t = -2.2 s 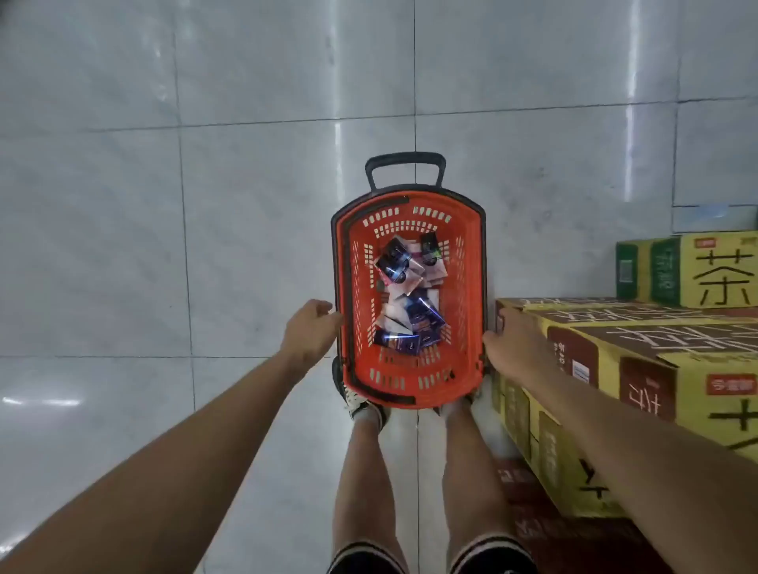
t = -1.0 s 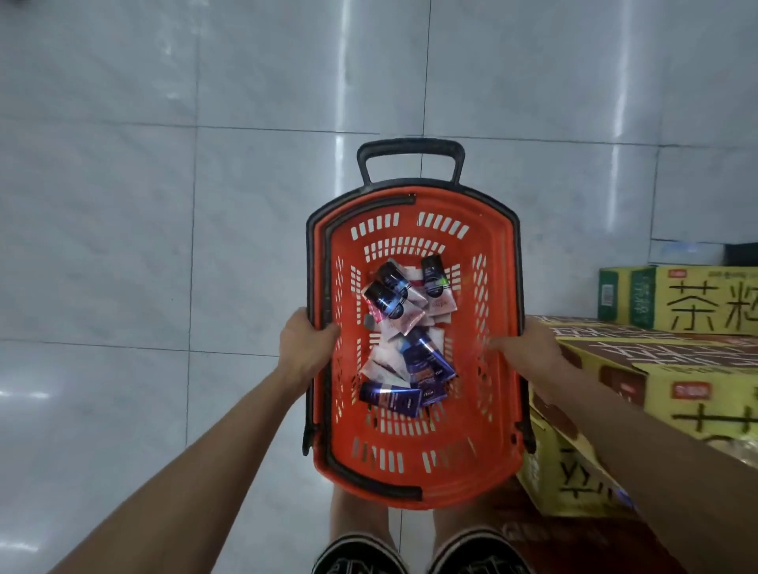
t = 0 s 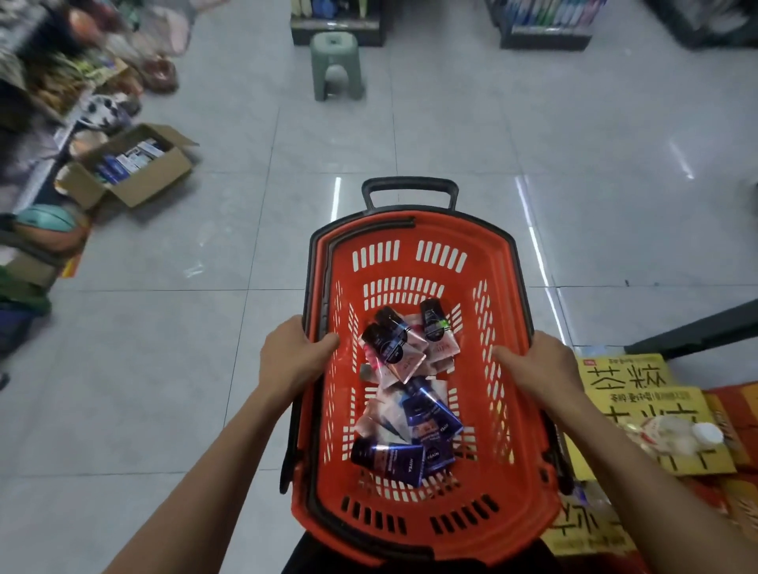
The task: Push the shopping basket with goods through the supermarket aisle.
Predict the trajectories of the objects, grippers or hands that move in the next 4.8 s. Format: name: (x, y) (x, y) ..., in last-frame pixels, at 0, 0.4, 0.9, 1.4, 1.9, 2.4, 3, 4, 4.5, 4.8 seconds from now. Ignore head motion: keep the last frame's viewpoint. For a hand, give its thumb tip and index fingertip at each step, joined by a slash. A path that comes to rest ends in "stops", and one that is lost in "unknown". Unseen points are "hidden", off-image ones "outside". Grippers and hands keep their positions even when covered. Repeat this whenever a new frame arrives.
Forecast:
red shopping basket: (420, 385) (410, 356) (444, 260) (478, 185) (451, 114) (429, 55) (454, 4) outside outside outside
left hand: (345, 326)/(319, 328) (330, 302)/(307, 312) (380, 214)/(356, 223) (417, 147)/(397, 156) (401, 78)/(385, 90) (387, 20)/(373, 33) outside outside outside outside
right hand: (491, 343)/(517, 345) (481, 315)/(510, 318) (502, 229)/(527, 228) (527, 160)/(548, 160) (496, 94)/(513, 97) (473, 39)/(489, 43) outside outside outside outside

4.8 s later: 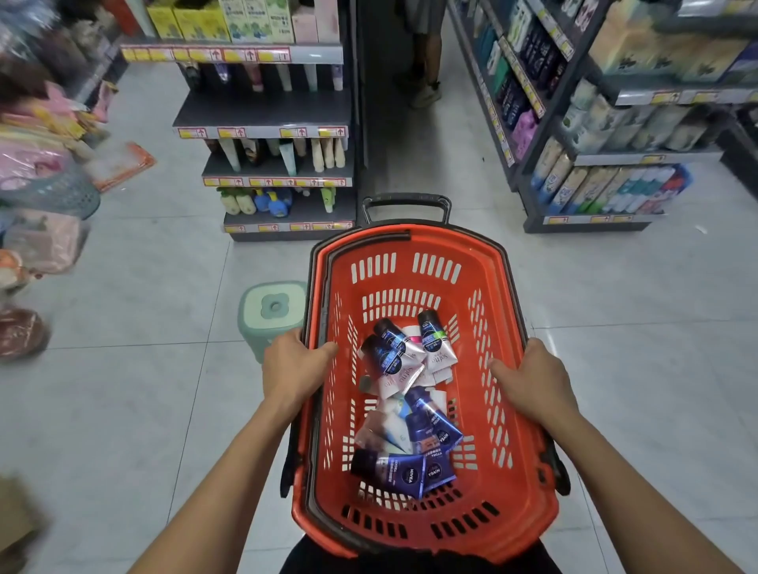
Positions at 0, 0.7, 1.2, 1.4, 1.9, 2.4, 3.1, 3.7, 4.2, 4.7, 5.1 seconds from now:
red shopping basket: (418, 391) (466, 242) (441, 189) (411, 165) (334, 135) (305, 107) (282, 109) (270, 165) (271, 213) (271, 219) (271, 223)
left hand: (336, 336)/(319, 341) (398, 204)/(383, 212) (380, 158)/(371, 164) (352, 140)/(341, 147) (272, 129)/(263, 140) (252, 118)/(245, 128) (239, 127)/(238, 140) (253, 179)/(248, 190) (272, 229)/(265, 233) (272, 233)/(266, 237) (270, 233)/(265, 244)
right hand: (491, 356)/(516, 355) (517, 216)/(533, 218) (486, 165)/(502, 168) (451, 137)/(466, 138) (358, 105)/(372, 100) (310, 78)/(318, 72) (277, 82)/(280, 78) (271, 141)/(273, 146) (275, 192)/(277, 192) (275, 199)/(276, 199) (277, 204)/(275, 203)

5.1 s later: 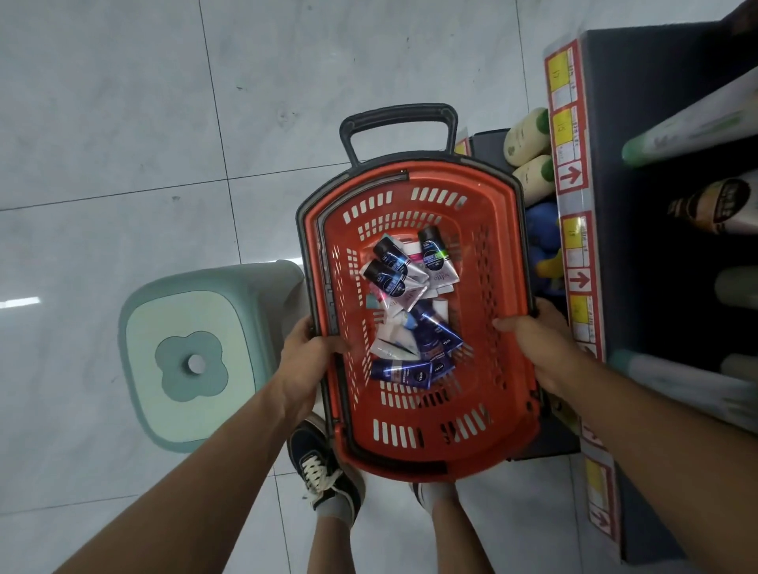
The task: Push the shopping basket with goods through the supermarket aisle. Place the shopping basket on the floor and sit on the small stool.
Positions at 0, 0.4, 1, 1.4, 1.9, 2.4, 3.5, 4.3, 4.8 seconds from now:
left hand: (354, 348)/(343, 319) (329, 359)/(319, 330) outside/(63, 440) unknown
right hand: (493, 322)/(507, 300) (495, 330)/(505, 313) (526, 473)/(546, 481) unknown

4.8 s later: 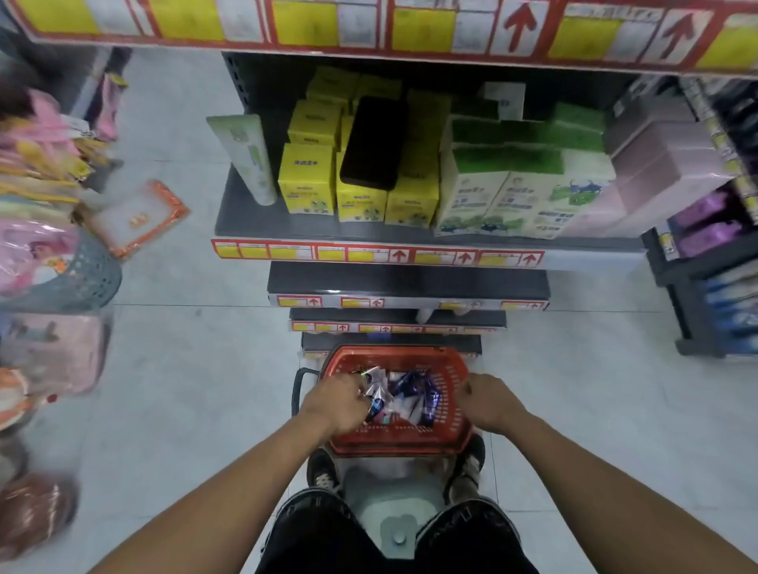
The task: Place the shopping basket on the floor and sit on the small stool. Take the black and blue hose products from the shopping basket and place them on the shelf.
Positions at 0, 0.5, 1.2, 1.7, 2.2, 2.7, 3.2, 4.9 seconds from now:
blue Nivea Men tube: (431, 400) (431, 400) (431, 400) (431, 400) (431, 400) (431, 400) (431, 400) (414, 394)
left hand: (365, 397)/(366, 397) (427, 400)/(425, 404) (379, 388)/(375, 389) (373, 399)/(372, 398) (369, 407)/(368, 402) (369, 402)/(367, 399) (363, 395)/(362, 395) (367, 388)/(360, 376)
right hand: (457, 391)/(463, 408) (494, 398)/(504, 413) (423, 393)/(424, 396) (417, 406)/(420, 410) (415, 416)/(420, 421) (399, 412)/(408, 417) (392, 407)/(397, 412) (405, 406)/(424, 394)

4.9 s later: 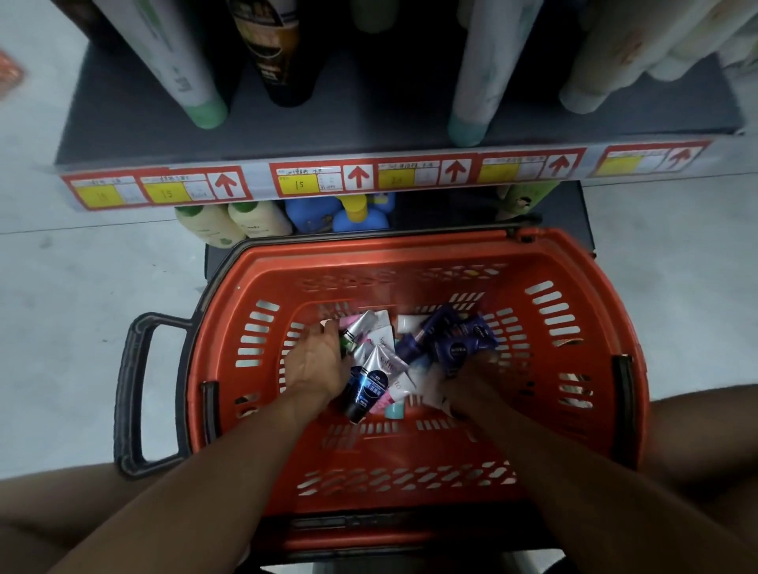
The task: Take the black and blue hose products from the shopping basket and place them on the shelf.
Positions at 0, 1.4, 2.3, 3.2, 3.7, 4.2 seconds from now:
black and silver Softto tube with green sticker: (353, 333) (286, 329) hidden hidden hidden hidden
blue Nivea Men tube: (452, 355) (494, 337) hidden hidden hidden hidden
left hand: (350, 352)/(333, 327) (339, 406)/(312, 332) unknown
right hand: (435, 383)/(474, 354) (449, 405)/(498, 313) unknown

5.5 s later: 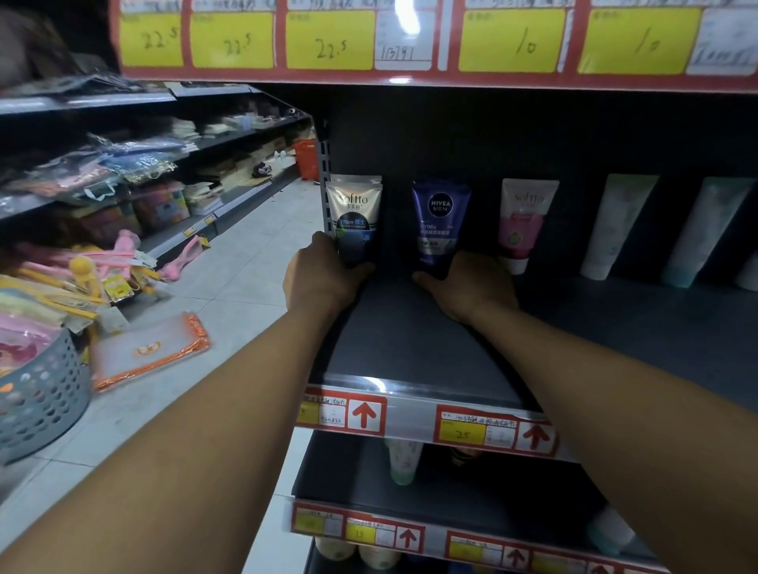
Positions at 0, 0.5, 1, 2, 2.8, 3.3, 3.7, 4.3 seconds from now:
left hand: (373, 263)/(333, 247) (368, 304)/(328, 267) (435, 393)/(419, 333) outside outside outside outside outside
right hand: (413, 273)/(447, 274) (447, 307)/(459, 278) (533, 383)/(526, 346) outside outside outside outside outside

